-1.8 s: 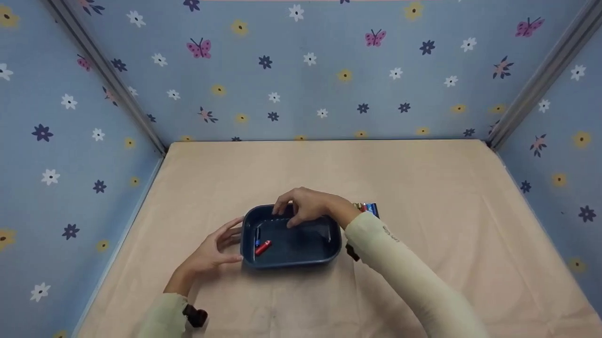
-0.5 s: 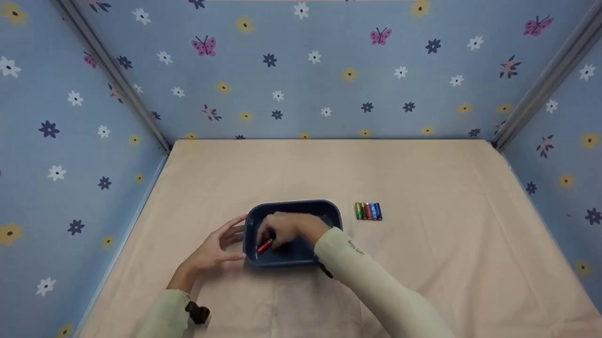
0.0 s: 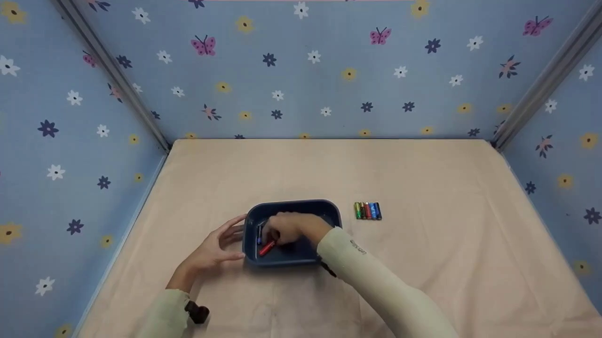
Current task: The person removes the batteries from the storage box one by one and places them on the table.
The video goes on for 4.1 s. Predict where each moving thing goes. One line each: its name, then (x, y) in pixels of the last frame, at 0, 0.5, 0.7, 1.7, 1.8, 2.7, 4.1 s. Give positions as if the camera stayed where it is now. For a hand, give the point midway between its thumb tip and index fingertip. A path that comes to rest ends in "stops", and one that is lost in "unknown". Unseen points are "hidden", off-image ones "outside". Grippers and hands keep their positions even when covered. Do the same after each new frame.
red battery: (267, 248) (264, 251) (264, 251) (287, 241) (287, 241) (289, 239) (292, 241)
right hand: (264, 240) (262, 244) (265, 242) (280, 231) (281, 234) (282, 241) (287, 240)

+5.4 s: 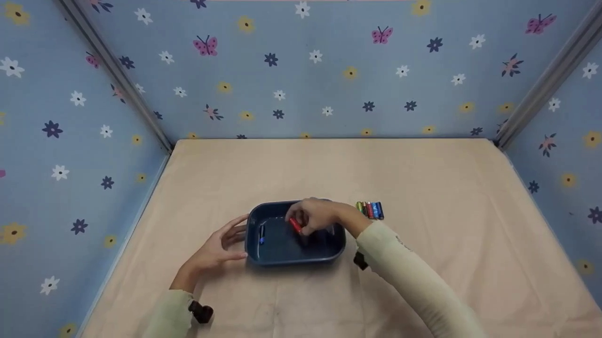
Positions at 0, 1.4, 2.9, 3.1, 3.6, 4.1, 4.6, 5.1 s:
red battery: (295, 224) (338, 208) (389, 203) (389, 204) (385, 209) stops
right hand: (288, 223) (329, 205) (380, 202) (380, 203) (377, 207) (376, 206) (376, 198) (381, 183)

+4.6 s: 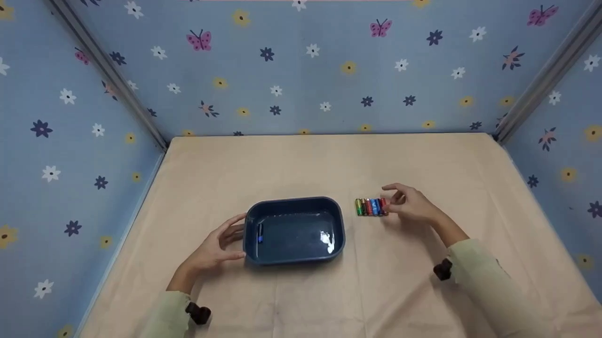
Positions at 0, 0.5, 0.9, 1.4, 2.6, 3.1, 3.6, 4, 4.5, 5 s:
right hand: (376, 195) (381, 180) (374, 179) (367, 176) (315, 188) (294, 199) (275, 211) (267, 216) (259, 225) (257, 229)

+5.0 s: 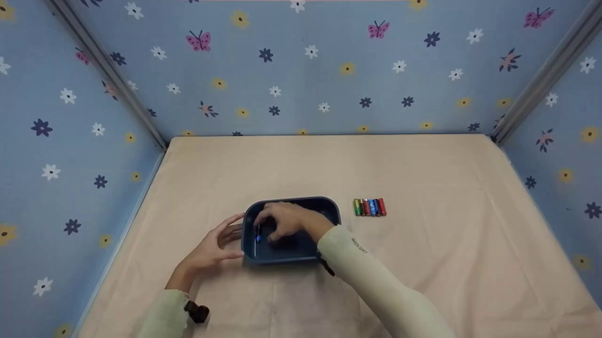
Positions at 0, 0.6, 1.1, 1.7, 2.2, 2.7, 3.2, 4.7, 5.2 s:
black and blue battery: (259, 233) (260, 234) (269, 232) (271, 234) (280, 236) (283, 237) (287, 238) (298, 216) (317, 202)
right hand: (256, 228) (254, 232) (263, 233) (262, 233) (274, 234) (278, 234) (281, 236) (290, 212) (309, 199)

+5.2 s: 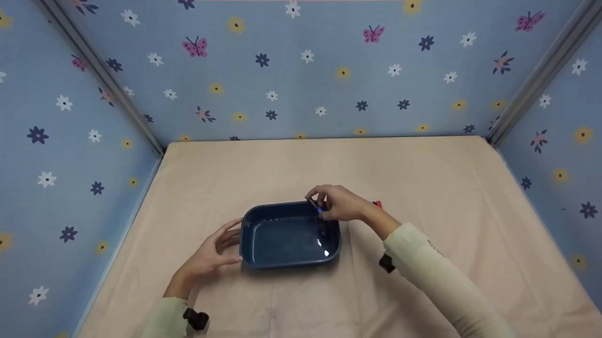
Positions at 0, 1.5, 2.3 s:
black and blue battery: (315, 206) (391, 193) (387, 206)
right hand: (307, 202) (381, 190) (379, 203)

